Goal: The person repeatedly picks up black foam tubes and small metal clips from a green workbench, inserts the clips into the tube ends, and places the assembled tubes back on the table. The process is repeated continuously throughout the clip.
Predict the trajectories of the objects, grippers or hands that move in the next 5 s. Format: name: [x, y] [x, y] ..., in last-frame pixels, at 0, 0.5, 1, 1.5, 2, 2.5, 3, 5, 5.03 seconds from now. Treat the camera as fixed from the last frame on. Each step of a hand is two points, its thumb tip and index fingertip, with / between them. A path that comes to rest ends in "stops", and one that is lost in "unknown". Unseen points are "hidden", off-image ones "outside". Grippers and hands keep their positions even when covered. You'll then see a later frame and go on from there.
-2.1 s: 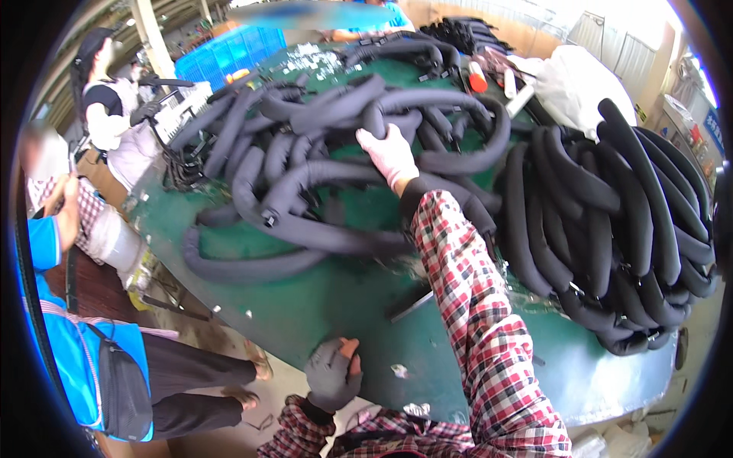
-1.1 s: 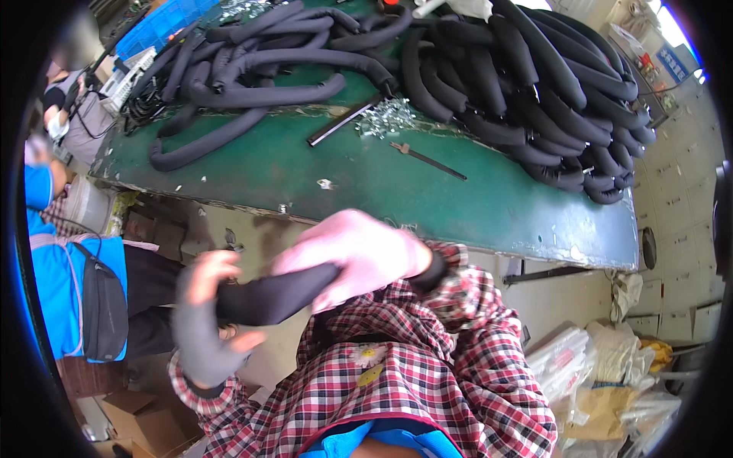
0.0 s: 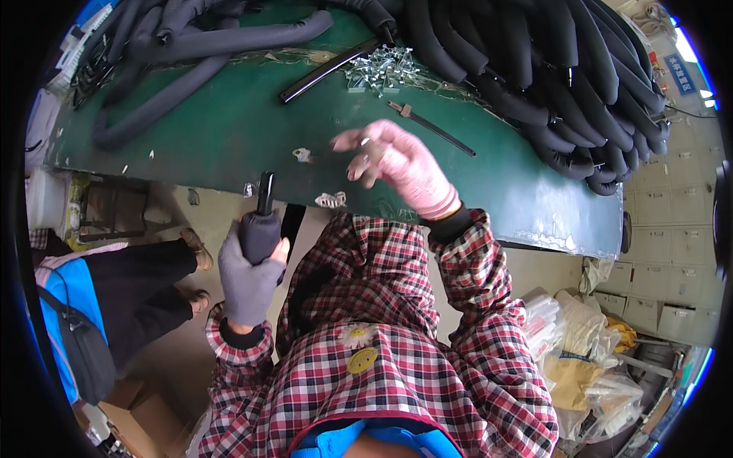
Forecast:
black foam-covered tube: [260, 232] [287, 213] [284, 221] [298, 233] [318, 229] [326, 228] [329, 222] [325, 258] [326, 259]
thin flat metal tool: [433, 128] [433, 128] [433, 128] [433, 128] [433, 128] [433, 128] [433, 128] [383, 192] [382, 192]
small metal spring clip: [365, 142] [316, 219] [330, 202] [345, 184] [362, 164] [351, 174] [360, 178] hidden hidden
left hand: [278, 244]/[269, 230] [309, 222]/[298, 203] [310, 232]/[296, 216] [319, 239]/[300, 219] [337, 237]/[315, 207] [337, 230]/[316, 205] [341, 226]/[321, 195] [338, 267]/[336, 215] [338, 268]/[336, 216]
right hand: [374, 142]/[362, 146] [319, 207]/[315, 211] [318, 210]/[299, 224] [327, 227]/[306, 226] [383, 153]/[348, 153] [366, 161]/[338, 164] [371, 161]/[340, 165] [383, 199]/[385, 194] [383, 200]/[386, 195]

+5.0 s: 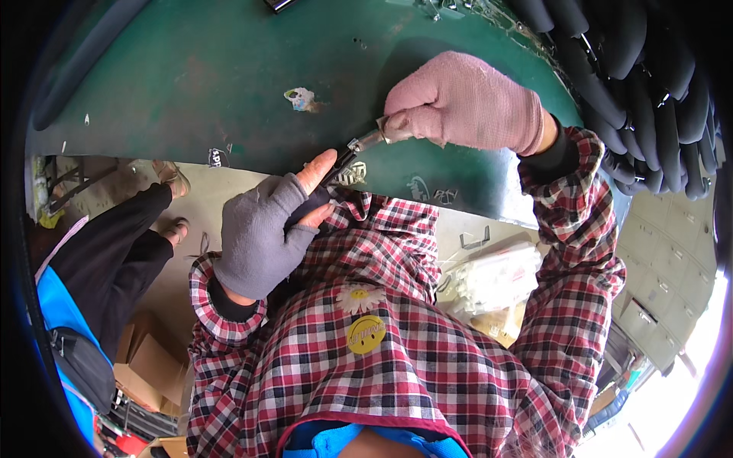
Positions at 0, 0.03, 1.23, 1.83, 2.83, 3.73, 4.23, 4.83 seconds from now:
black foam-covered tube: [314, 200] [314, 201] [309, 183] [151, 305] [253, 187] [271, 204] [259, 198] [247, 190]
thin flat metal tool: [395, 127] [395, 127] [373, 129] [462, 58] stops
left hand: [328, 209]/[330, 148] [328, 211]/[330, 149] [312, 187]/[328, 135] [175, 313]/[130, 263] [275, 166]/[246, 109] [301, 211]/[269, 172] [277, 202]/[256, 171] [270, 191]/[248, 158]
right hand: [393, 133]/[395, 126] [393, 135]/[395, 128] [362, 131]/[388, 128] [440, 67]/[451, 26] [255, 253]/[244, 212] outside/[410, 2] [395, 2]/outside [389, 37]/[380, 37]

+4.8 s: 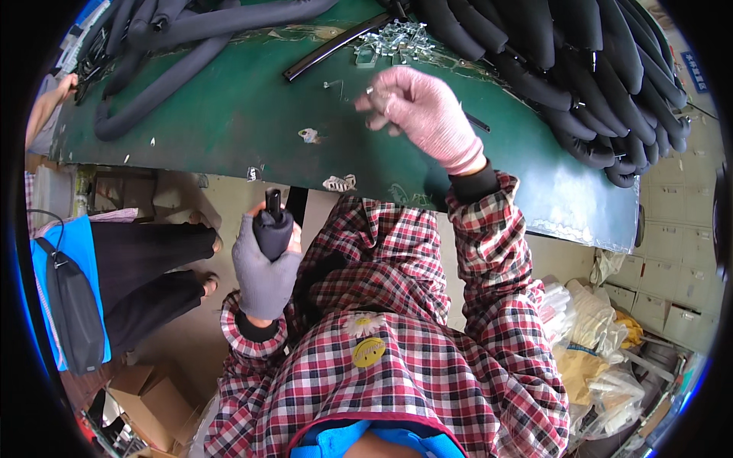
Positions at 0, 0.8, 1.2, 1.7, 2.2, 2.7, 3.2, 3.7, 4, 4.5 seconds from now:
black foam-covered tube: [273, 232] [274, 214] [276, 218] [292, 217] [312, 222] [336, 228] [342, 227] [348, 214] stops
small metal spring clip: [370, 92] [300, 206] [310, 211] [330, 198] [355, 181] [348, 193] [359, 192] [361, 183] [365, 178] [359, 186]
left hand: [293, 234]/[274, 205] [304, 216]/[284, 191] [305, 222]/[287, 197] [320, 218]/[300, 191] [344, 224]/[312, 192] [346, 233]/[327, 200] [345, 232]/[333, 197] [352, 223]/[336, 188] stops
right hand: [378, 97]/[372, 99] [305, 204]/[308, 209] [328, 189]/[294, 207] [329, 199]/[312, 206] [373, 173]/[346, 176] [353, 179]/[332, 187] [372, 182]/[343, 185] [370, 175]/[355, 178] [366, 191]/[349, 177] [364, 171]/[342, 180]

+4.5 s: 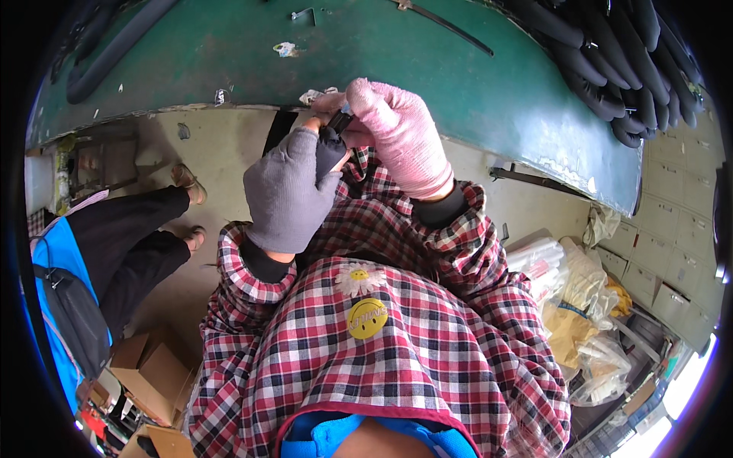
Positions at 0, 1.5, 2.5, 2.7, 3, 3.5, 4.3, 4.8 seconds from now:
black foam-covered tube: [330, 149] [321, 148] [321, 139] [302, 136] [289, 174] [284, 121] [288, 146] [300, 148]
thin flat metal tool: [444, 23] [444, 23] [444, 23] [444, 23] [444, 23] [444, 23] [429, 18] [436, 46]
small metal spring clip: [347, 108] [349, 99] [330, 107] [319, 99] [311, 137] [307, 71] [320, 103] [331, 106]
left hand: [338, 157]/[318, 114] [343, 158]/[339, 100] [332, 144]/[316, 74] [323, 139]/[306, 77] [303, 183]/[298, 128] [301, 129]/[288, 95] [304, 150]/[287, 121] [310, 154]/[296, 121]
right hand: [352, 87]/[327, 105] [345, 107]/[337, 92] [363, 88]/[318, 92] [368, 100]/[325, 93] [408, 87]/[377, 73] [248, 209]/[245, 179] [438, 23]/[442, 9] [444, 48]/[442, 41]

